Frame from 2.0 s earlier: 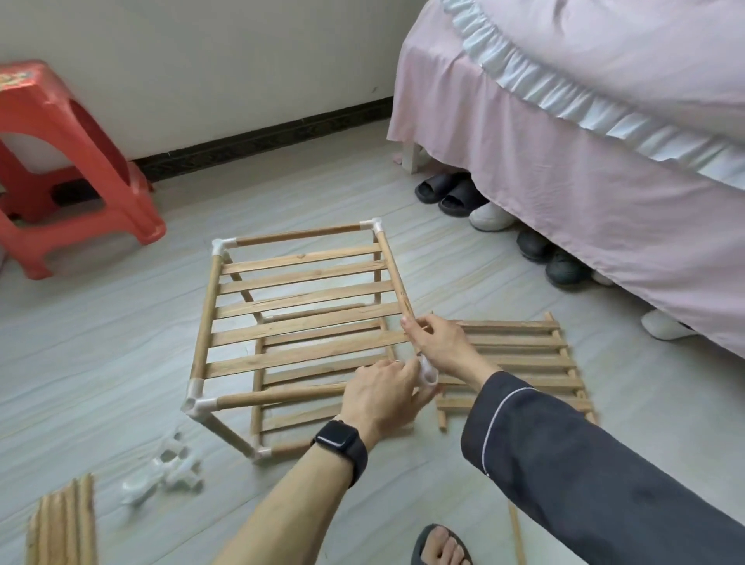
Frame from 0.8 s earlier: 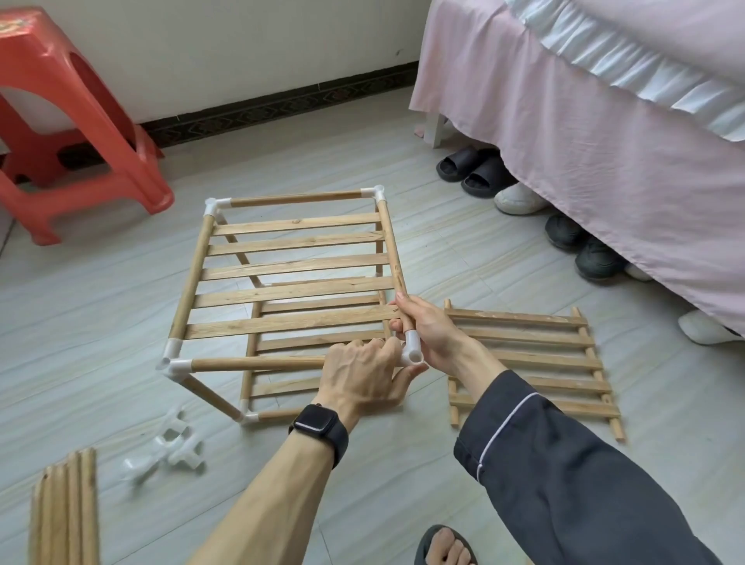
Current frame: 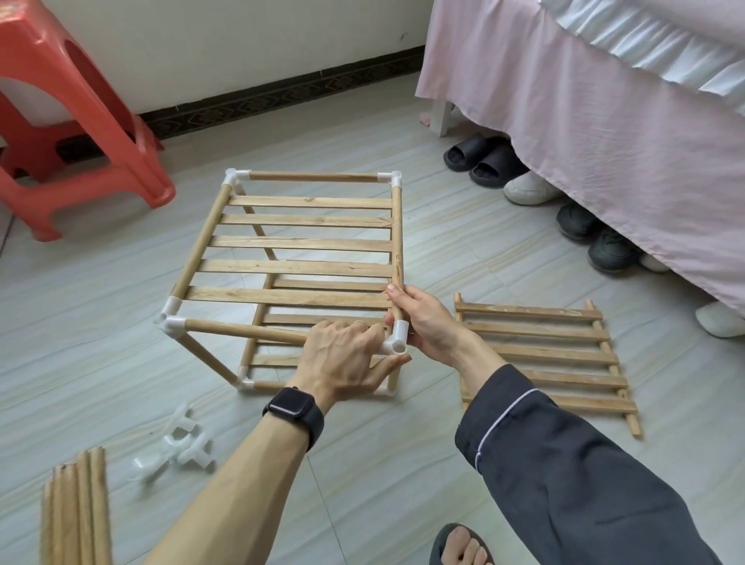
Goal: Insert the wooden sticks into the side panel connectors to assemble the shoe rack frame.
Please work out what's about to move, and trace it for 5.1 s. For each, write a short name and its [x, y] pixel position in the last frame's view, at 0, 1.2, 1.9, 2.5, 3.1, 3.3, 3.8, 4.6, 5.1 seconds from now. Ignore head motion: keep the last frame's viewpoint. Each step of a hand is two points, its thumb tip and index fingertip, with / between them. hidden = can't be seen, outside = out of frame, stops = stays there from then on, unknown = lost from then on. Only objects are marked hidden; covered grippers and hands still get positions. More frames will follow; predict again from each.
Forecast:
slatted wooden shoe rack frame: [300, 270] [294, 266] [298, 267] [311, 265] [321, 266] [324, 273] [330, 286] [336, 288] [336, 288]
left hand: [407, 353]/[369, 344] [395, 321]/[367, 309] [312, 319]/[311, 287] [211, 318]/[214, 289] [227, 318]/[220, 296] [230, 337]/[220, 314] [226, 365]/[216, 342] [73, 496]/[42, 482] [107, 490]/[56, 481]
right hand: [386, 285]/[383, 297] [387, 269]/[380, 293] [355, 316]/[349, 287] [346, 316]/[351, 290] [365, 294]/[360, 277] [336, 326]/[343, 292] [310, 353]/[310, 322] [140, 247]/[162, 250] [155, 236]/[157, 246]

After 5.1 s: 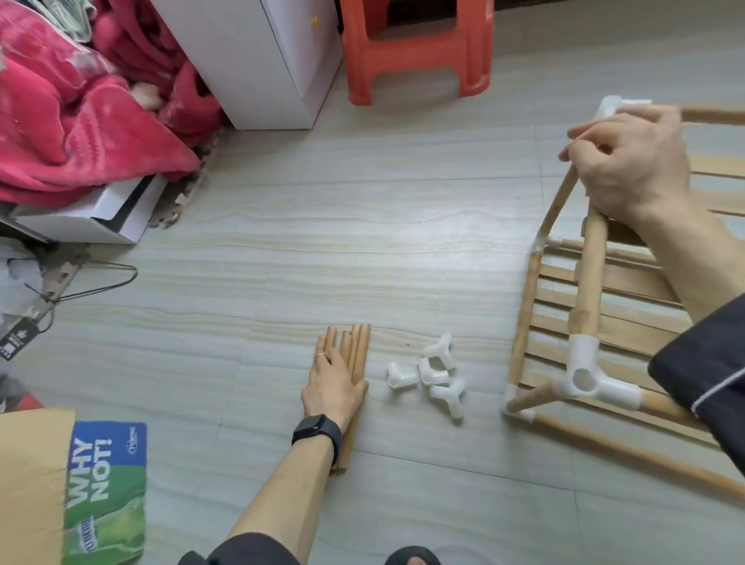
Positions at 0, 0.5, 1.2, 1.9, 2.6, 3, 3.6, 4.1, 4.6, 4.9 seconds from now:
round wooden stick: hidden hidden [340, 391] outside outside outside outside outside outside hidden
left hand: [366, 377]/[333, 343] [354, 383]/[343, 373] [360, 344]/[350, 335] outside/[706, 208] [570, 369]/[593, 361] [586, 363]/[606, 370] [571, 374]/[599, 377] unknown
right hand: [584, 136]/[557, 151] [584, 142]/[553, 162] [586, 145]/[555, 165] [723, 375]/[727, 387] [692, 339]/[690, 336] [713, 360]/[715, 352] [628, 405]/[647, 385] [639, 454]/[667, 402] [657, 420]/[698, 441] [660, 423]/[688, 440]

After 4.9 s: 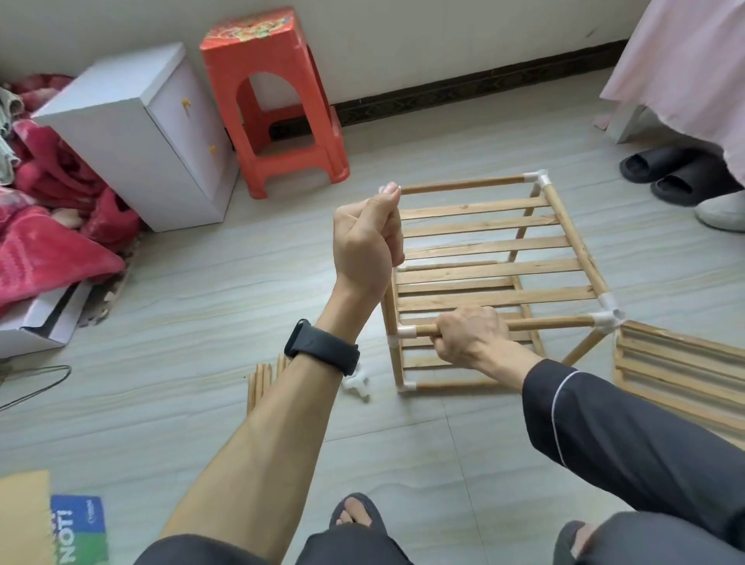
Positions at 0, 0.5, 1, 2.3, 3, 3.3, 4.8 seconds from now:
round wooden stick: hidden hidden hidden [278, 243] [686, 161] [696, 245] [691, 250]
left hand: [394, 193]/[390, 246] [382, 172]/[386, 219] [272, 378]/[270, 382] [257, 301]/[254, 287] [525, 257]/[532, 229] [518, 340]/[517, 286] [493, 326]/[496, 296]
right hand: [433, 333]/[448, 337] [399, 362]/[405, 357] [350, 387]/[353, 396] [225, 266]/[247, 268] [697, 124]/[693, 167] [693, 226]/[703, 252] [693, 164]/[720, 212]

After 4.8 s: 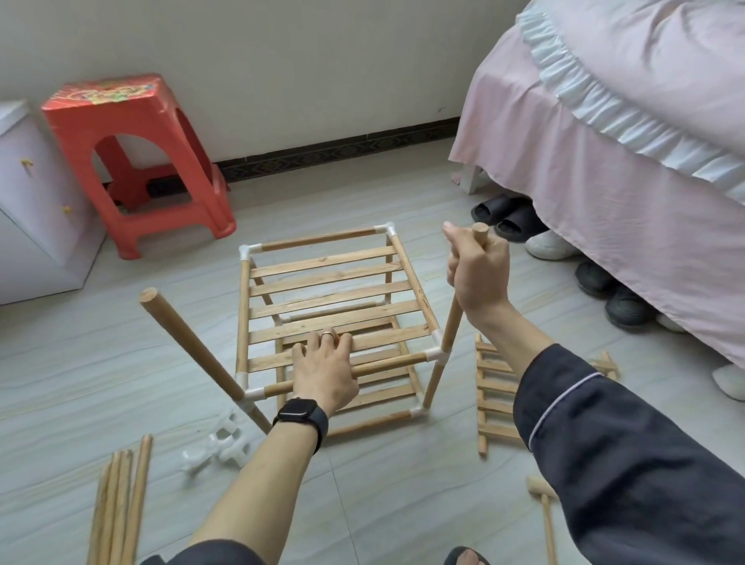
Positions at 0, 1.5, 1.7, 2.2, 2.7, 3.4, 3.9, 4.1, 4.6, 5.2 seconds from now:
slatted wooden shoe rack frame: [335, 326] [335, 326] [335, 326] [344, 315] [340, 309] [336, 327] stops
round wooden stick: [462, 291] [458, 281] [456, 284] [346, 331] [185, 333] stops
left hand: [347, 371]/[351, 342] [341, 365]/[346, 343] [337, 357]/[348, 331] [331, 408]/[333, 343] [363, 400]/[352, 366] [244, 380]/[248, 362] [239, 374]/[249, 362] [234, 372]/[231, 355] [239, 372]/[240, 350] [149, 409]/[128, 398]
right hand: [445, 226]/[461, 263] [430, 272]/[441, 300] [431, 271]/[441, 299] [304, 325]/[319, 323] [353, 332]/[353, 335] [338, 381]/[340, 354] [342, 374]/[352, 337] [354, 318]/[373, 292] [417, 306]/[429, 316] [291, 371]/[306, 374]

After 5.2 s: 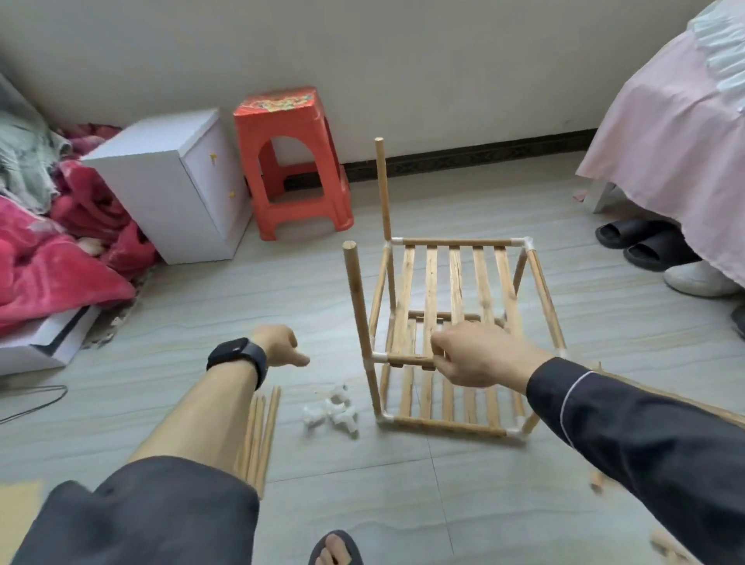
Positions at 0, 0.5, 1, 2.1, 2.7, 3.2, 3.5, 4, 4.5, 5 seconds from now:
round wooden stick: [267, 443] [267, 443] [266, 436] [400, 69] [669, 313] [623, 325] [608, 314] [612, 323] [613, 333] [492, 351]
left hand: [310, 360]/[291, 349] [269, 441]/[264, 436] [268, 460]/[262, 449] [328, 205]/[318, 177] [521, 378]/[515, 353] [517, 375]/[497, 364] [518, 372]/[500, 369] [517, 374]/[499, 370] [496, 395]/[502, 375] [531, 399]/[499, 375]
right hand: [431, 352]/[441, 357] [337, 430]/[342, 436] [336, 500]/[330, 473] [324, 134]/[341, 166] [634, 314]/[636, 339] [597, 336]/[608, 350] [589, 328]/[598, 337] [604, 259]/[628, 304] [611, 280]/[640, 315] [528, 309]/[493, 329]

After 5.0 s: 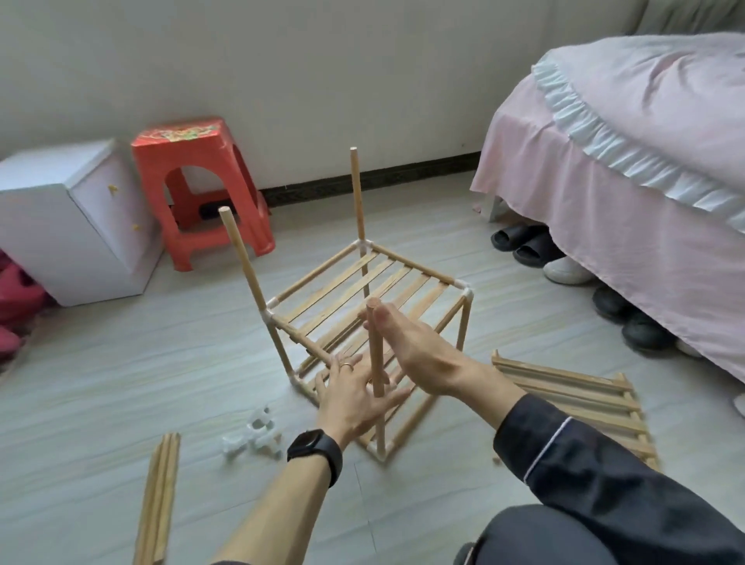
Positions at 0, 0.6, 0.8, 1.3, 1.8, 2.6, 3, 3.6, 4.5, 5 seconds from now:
slatted wooden shoe rack frame: [367, 332] [372, 337] [377, 334] [381, 318] stops
round wooden stick: [377, 350] [268, 293] stops
round wooden stick: hidden hidden hidden hidden [157, 488] [212, 371] [357, 307] [501, 297] [467, 281] [473, 280]
left hand: [412, 387]/[391, 371] [296, 359]/[293, 353] [289, 343]/[288, 342] [225, 366]/[224, 354] [168, 505]/[160, 502] [204, 414]/[200, 410] [319, 342]/[324, 334] [377, 371]/[383, 330] [374, 370]/[374, 334] [385, 354]/[369, 351]
right hand: [376, 306]/[365, 328] [376, 374]/[376, 363] [369, 368]/[367, 358] [305, 389]/[304, 378] [298, 446]/[303, 420] [181, 397]/[203, 392] [334, 299]/[348, 324] [494, 287]/[494, 316] [457, 270]/[473, 290] [471, 209]/[494, 234]

